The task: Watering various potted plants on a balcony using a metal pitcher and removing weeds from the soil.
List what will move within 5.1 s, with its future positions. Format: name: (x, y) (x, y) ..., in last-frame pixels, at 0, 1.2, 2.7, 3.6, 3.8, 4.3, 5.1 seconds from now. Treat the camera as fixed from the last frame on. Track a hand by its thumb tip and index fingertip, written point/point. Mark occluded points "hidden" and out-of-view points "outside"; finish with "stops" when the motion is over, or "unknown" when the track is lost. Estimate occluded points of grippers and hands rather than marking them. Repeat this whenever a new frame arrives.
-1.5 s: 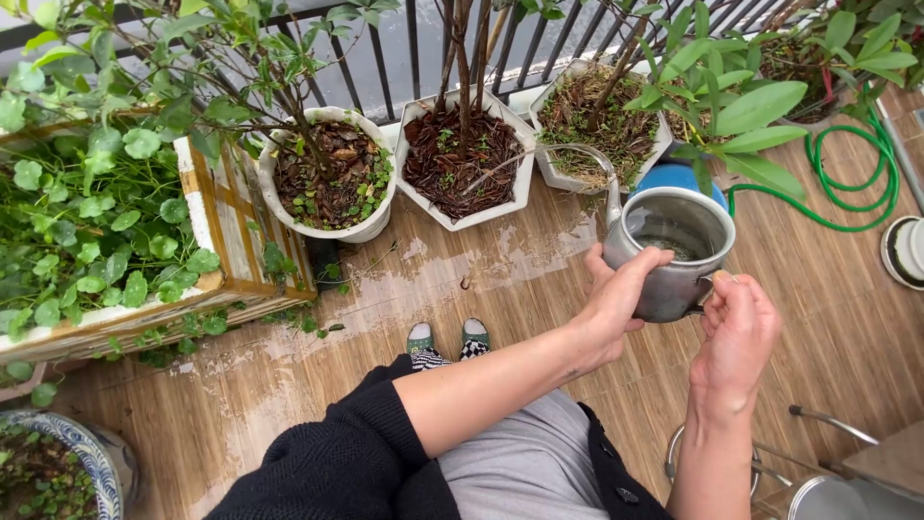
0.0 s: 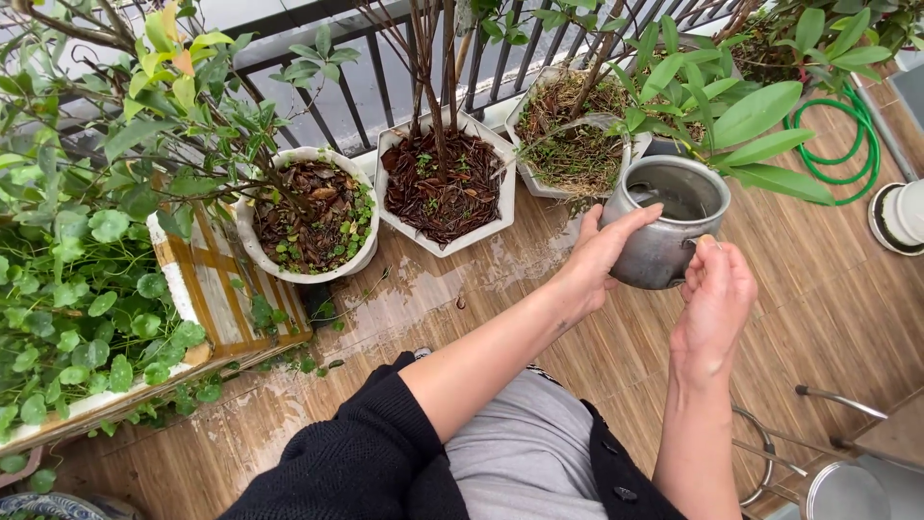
metal pitcher with spout: (663, 222) (606, 158) (560, 136) (609, 164) (581, 163) (519, 173) (615, 186)
left hand: (656, 208)/(601, 205) (601, 126)/(559, 156) (543, 111)/(511, 143) (595, 136)/(557, 165) (563, 141)/(529, 168) (493, 161)/(471, 184) (600, 170)/(557, 186)
right hand: (703, 244)/(705, 268) (642, 169)/(636, 189) (602, 138)/(599, 161) (652, 168)/(646, 192) (624, 166)/(621, 190) (562, 166)/(563, 193) (658, 183)/(655, 211)

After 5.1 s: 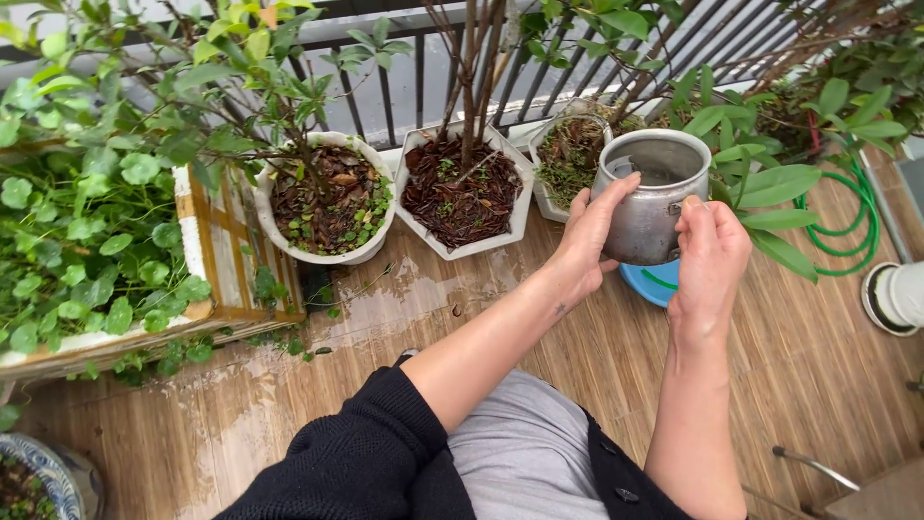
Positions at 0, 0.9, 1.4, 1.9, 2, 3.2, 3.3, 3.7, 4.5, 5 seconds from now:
metal pitcher with spout: (650, 196) (624, 211) (567, 215) (610, 227) (626, 231) (580, 222) (574, 223) (596, 234) (662, 252) (598, 238)
left hand: (646, 172)/(591, 192) (612, 192)/(566, 210) (548, 206)/(514, 217) (597, 214)/(554, 226) (615, 217)/(569, 229) (553, 218)/(528, 222) (544, 218)/(522, 222) (571, 229)/(545, 232) (643, 240)/(605, 243) (575, 235)/(545, 236)
right hand: (690, 201)/(684, 227) (668, 214)/(659, 238) (608, 214)/(605, 240) (652, 231)/(646, 253) (669, 235)/(661, 258) (623, 222)/(629, 251) (615, 222)/(620, 251) (637, 236)/(643, 266) (704, 257)/(701, 285) (640, 238)/(643, 266)

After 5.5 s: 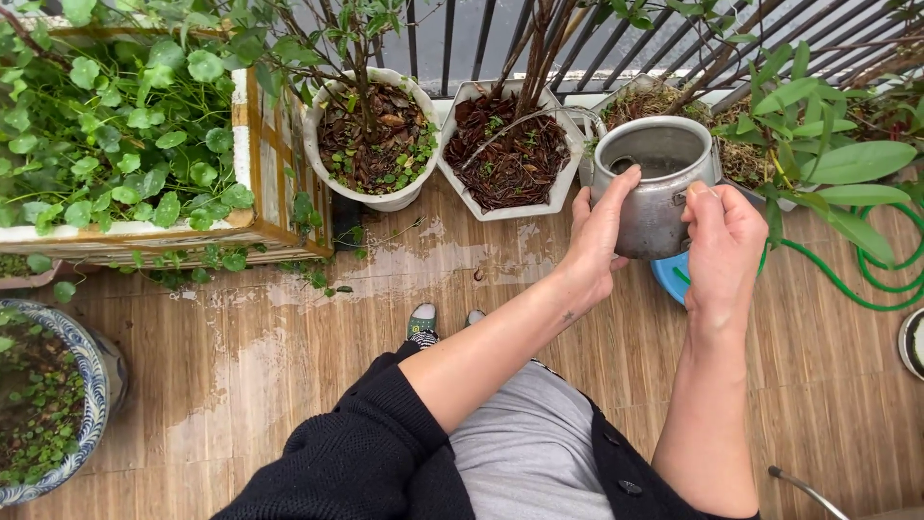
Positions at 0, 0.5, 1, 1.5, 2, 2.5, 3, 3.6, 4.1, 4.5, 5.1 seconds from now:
metal pitcher with spout: (651, 186) (718, 218) (730, 226) (687, 223) (641, 162) (635, 77) (679, 32) outside (713, 29) (726, 51) (733, 115)
left hand: (630, 171)/(591, 186) (708, 196)/(655, 208) (720, 204)/(669, 216) (674, 206)/(624, 220) (618, 148)/(586, 171) (607, 47)/(589, 88) outside/(622, 57) outside/(614, 30) outside/(661, 58) (721, 21)/(680, 75) (734, 98)/(702, 134)
right hand: (696, 192)/(695, 224) (763, 229)/(755, 258) (775, 238)/(766, 268) (735, 228)/(730, 260) (687, 160)/(687, 194) (676, 64)/(676, 100) (719, 19)/(716, 53) outside/(707, 19) (758, 2)/(746, 48) (771, 25)/(779, 77) (779, 89)/(788, 141)

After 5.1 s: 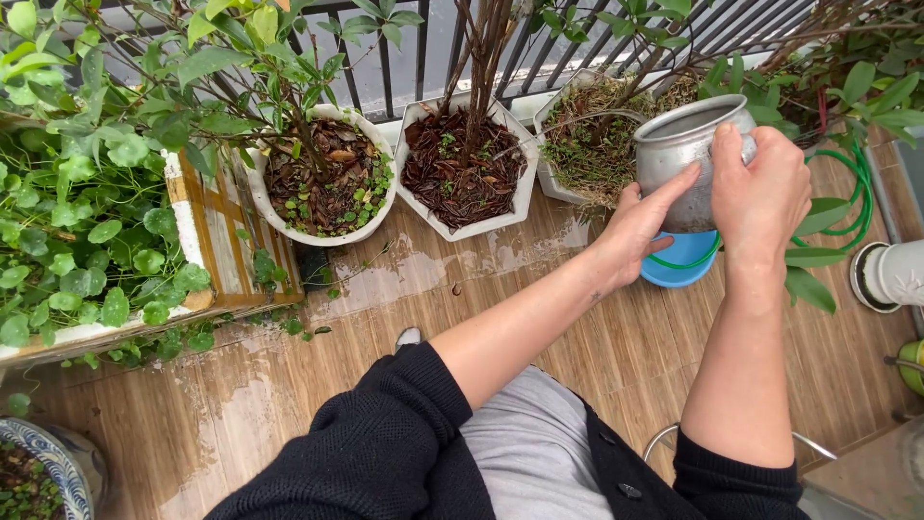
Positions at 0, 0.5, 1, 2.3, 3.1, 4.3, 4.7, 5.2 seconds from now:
metal pitcher with spout: (690, 162) (667, 214) (611, 235) (583, 239) (860, 427) (860, 258) (742, 217) (701, 201)
left hand: (694, 168)/(662, 180) (680, 230)/(643, 233) (624, 262)/(589, 256) (542, 245)/(524, 224) (890, 447)/(769, 387) (892, 259)/(831, 238) (793, 243)/(762, 241) (720, 223)/(698, 228)
right hand: (728, 129)/(744, 177) (700, 179)/(717, 224) (633, 205)/(658, 241) (614, 262)/(598, 276) (869, 470)/(841, 465) (842, 274)/(824, 280) (739, 230)/(739, 244) (695, 220)/(703, 221)

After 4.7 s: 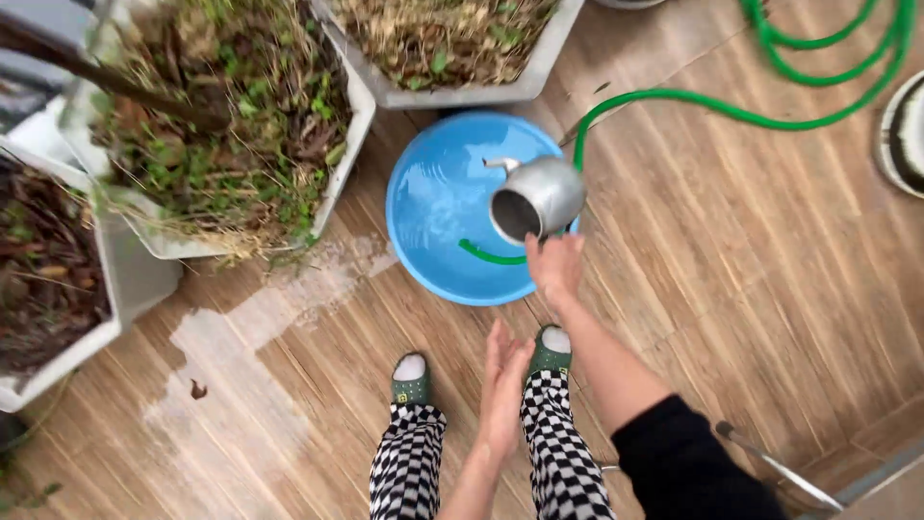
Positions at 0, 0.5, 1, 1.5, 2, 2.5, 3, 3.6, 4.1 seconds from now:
metal pitcher with spout: (537, 199) (505, 154) (493, 163) (478, 187) (477, 233) (658, 292) outside hidden hidden
left hand: (529, 342)/(500, 315) (481, 235)/(467, 241) (454, 238)/(442, 246) (451, 250)/(438, 261) (471, 247)/(441, 258) (664, 333)/(566, 273) outside unknown
right hand: (529, 234)/(547, 254) (502, 195)/(518, 192) (487, 197)/(503, 189) (482, 218)/(482, 230) (494, 254)/(492, 275) (682, 348)/(666, 380) outside unknown

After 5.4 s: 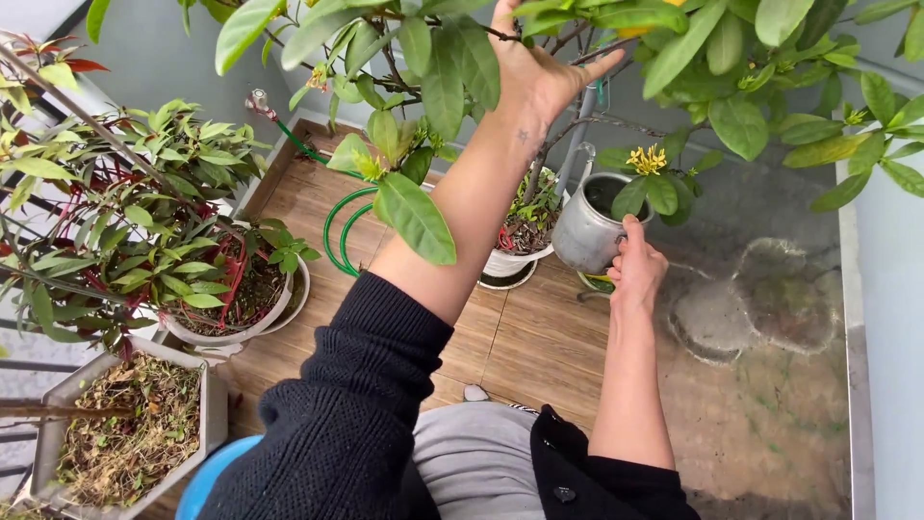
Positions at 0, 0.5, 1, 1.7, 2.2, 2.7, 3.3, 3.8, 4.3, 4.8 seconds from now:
metal pitcher with spout: (595, 224) (571, 204) (572, 217) (594, 225) (587, 219) (592, 219) (585, 232) (578, 235) (581, 249) (583, 265)
left hand: (525, 1)/outside (501, 49)/(521, 87) (513, 132)/(522, 144) (515, 76)/(520, 113) (515, 70)/(517, 110) (512, 69)/(513, 109) (511, 69)/(516, 108) (515, 67)/(520, 107) (520, 69)/(524, 107) (527, 74)/(526, 110)
right hand: (626, 219)/(625, 243) (602, 195)/(603, 222) (600, 207)/(599, 239) (619, 215)/(618, 239) (606, 208)/(607, 225) (615, 207)/(619, 228) (606, 220)/(611, 238) (598, 224)/(600, 239) (601, 240)/(606, 261) (605, 257)/(611, 282)

